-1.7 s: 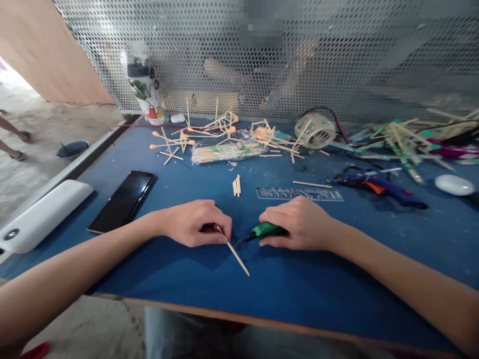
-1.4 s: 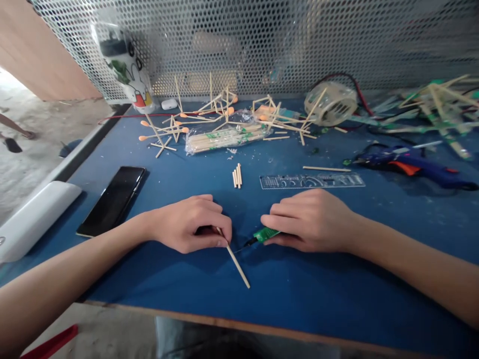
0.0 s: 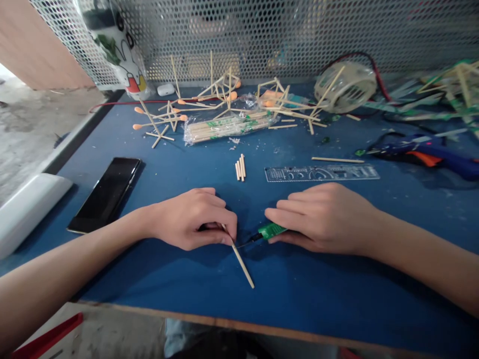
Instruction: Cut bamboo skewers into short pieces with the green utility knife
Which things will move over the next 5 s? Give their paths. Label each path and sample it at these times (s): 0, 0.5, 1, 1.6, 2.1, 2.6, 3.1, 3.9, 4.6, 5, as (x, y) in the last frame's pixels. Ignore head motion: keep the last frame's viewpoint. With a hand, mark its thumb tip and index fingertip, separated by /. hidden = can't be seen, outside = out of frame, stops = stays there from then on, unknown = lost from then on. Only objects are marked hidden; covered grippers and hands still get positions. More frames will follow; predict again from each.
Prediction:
right hand: (272, 236)/(278, 220) (272, 243)/(290, 225) (270, 239)/(285, 220) (264, 246)/(277, 225) (274, 238)/(288, 218) (271, 239)/(286, 219) (272, 238)/(288, 220) (273, 239)/(290, 221) (272, 243)/(291, 227) (272, 244)/(290, 229)

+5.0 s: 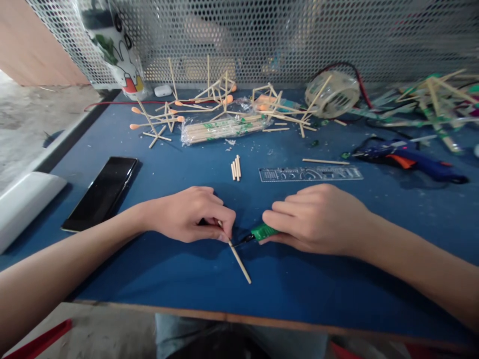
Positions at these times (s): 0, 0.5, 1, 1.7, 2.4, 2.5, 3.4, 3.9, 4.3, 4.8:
green utility knife: (265, 231) (251, 236) (259, 225) (258, 226) (257, 229) (255, 232) (257, 226) (257, 225) (256, 229) (262, 226)
right hand: (265, 238)/(282, 224) (255, 225)/(271, 224) (260, 219)/(272, 212) (259, 226)/(273, 217) (261, 229)/(277, 217) (262, 232)/(276, 216) (259, 231)/(272, 213) (258, 229)/(270, 212) (260, 226)/(273, 215) (263, 219)/(279, 214)

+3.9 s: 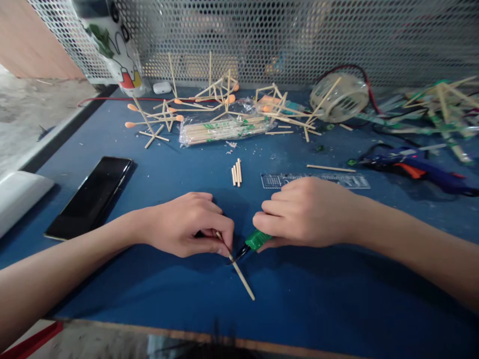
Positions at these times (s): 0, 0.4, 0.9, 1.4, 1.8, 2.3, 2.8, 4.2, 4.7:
green utility knife: (258, 239) (257, 244) (264, 241) (256, 248) (257, 249) (256, 249) (260, 243) (259, 243) (252, 251)
right hand: (260, 245)/(273, 225) (262, 242)/(276, 229) (265, 234)/(283, 228) (265, 233)/(278, 229) (263, 240)/(276, 232) (263, 238)/(280, 231) (260, 240)/(275, 231) stops

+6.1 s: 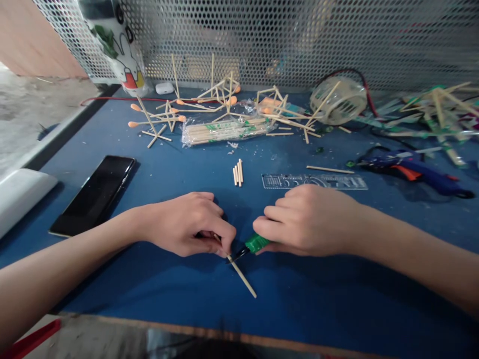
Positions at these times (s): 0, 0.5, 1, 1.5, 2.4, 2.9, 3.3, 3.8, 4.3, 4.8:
green utility knife: (258, 243) (260, 240) (257, 244) (258, 245) (301, 180) (314, 202) stops
bamboo skewer: (235, 266) (236, 265) (236, 268) (236, 269) (235, 264) (246, 240) (248, 247) (254, 251) (254, 258) (252, 268)
left hand: (222, 251)/(221, 260) (226, 250)/(224, 258) (225, 251)/(224, 260) (225, 254)/(224, 260) (228, 256)/(220, 252) (235, 242)/(236, 240) (244, 252)/(231, 247) (250, 256)/(234, 255) (243, 261)/(243, 266) (240, 273)/(242, 292)
right hand: (259, 246)/(272, 231) (261, 248)/(273, 232) (264, 247)/(274, 229) (265, 244)/(278, 229) (289, 181)/(307, 176) (256, 247)/(260, 249) (258, 257)/(260, 252) (261, 261)/(265, 258) (266, 274)/(270, 272) (265, 283)/(259, 280)

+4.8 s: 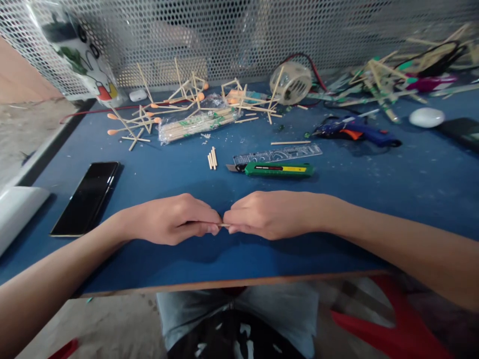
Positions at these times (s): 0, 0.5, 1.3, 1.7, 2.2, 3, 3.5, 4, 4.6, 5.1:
green utility knife: (272, 170) (272, 170) (264, 168) (249, 153) (256, 170) (258, 201) (258, 202) (252, 204) (251, 206) (248, 209)
bamboo skewer: (222, 225) (222, 222) (218, 216) (217, 224) (216, 218) (216, 227) (216, 228) (217, 230) stops
left hand: (212, 228)/(215, 242) (212, 225)/(214, 238) (206, 208)/(212, 212) (205, 211)/(212, 217) (207, 212)/(207, 211) (209, 215)/(214, 218) (210, 215)/(214, 219) (212, 216)/(212, 220) (211, 221)/(214, 225) (213, 219)/(212, 227)
right hand: (233, 233)/(232, 235) (231, 232)/(233, 231) (274, 178)/(264, 167) (251, 166)/(238, 159) (269, 202)/(232, 170) (268, 196)/(249, 193) (268, 198)/(250, 195) (263, 201)/(248, 197) (259, 205)/(249, 199) (251, 210)/(249, 201)

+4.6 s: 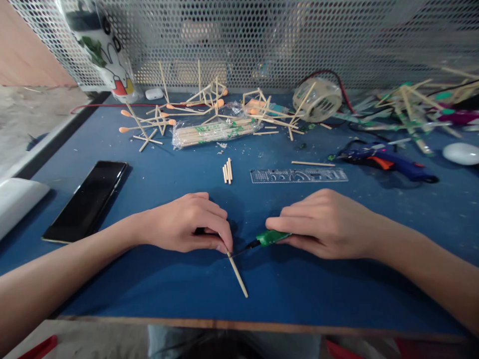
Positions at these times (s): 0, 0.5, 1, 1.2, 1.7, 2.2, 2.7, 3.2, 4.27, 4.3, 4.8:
green utility knife: (274, 236) (269, 239) (293, 240) (303, 232) (280, 245) (283, 243) (285, 243) (278, 250) (287, 245) stops
bamboo skewer: (233, 263) (234, 265) (259, 270) stops
left hand: (227, 250)/(229, 254) (228, 247)/(226, 255) (253, 257)/(250, 259) (255, 259)/(253, 259) (254, 259)/(248, 264) (252, 255)/(247, 262) (248, 254)/(245, 262) (248, 254)/(244, 263) stops
right hand: (283, 237)/(270, 227) (274, 242)/(269, 228) (306, 233)/(283, 234) (303, 242)/(273, 242) (276, 257)/(286, 236) (281, 255)/(291, 235) (278, 253)/(290, 237) (274, 256)/(287, 239) (279, 251)/(291, 238) (278, 252)/(291, 238) (279, 256)/(292, 239)

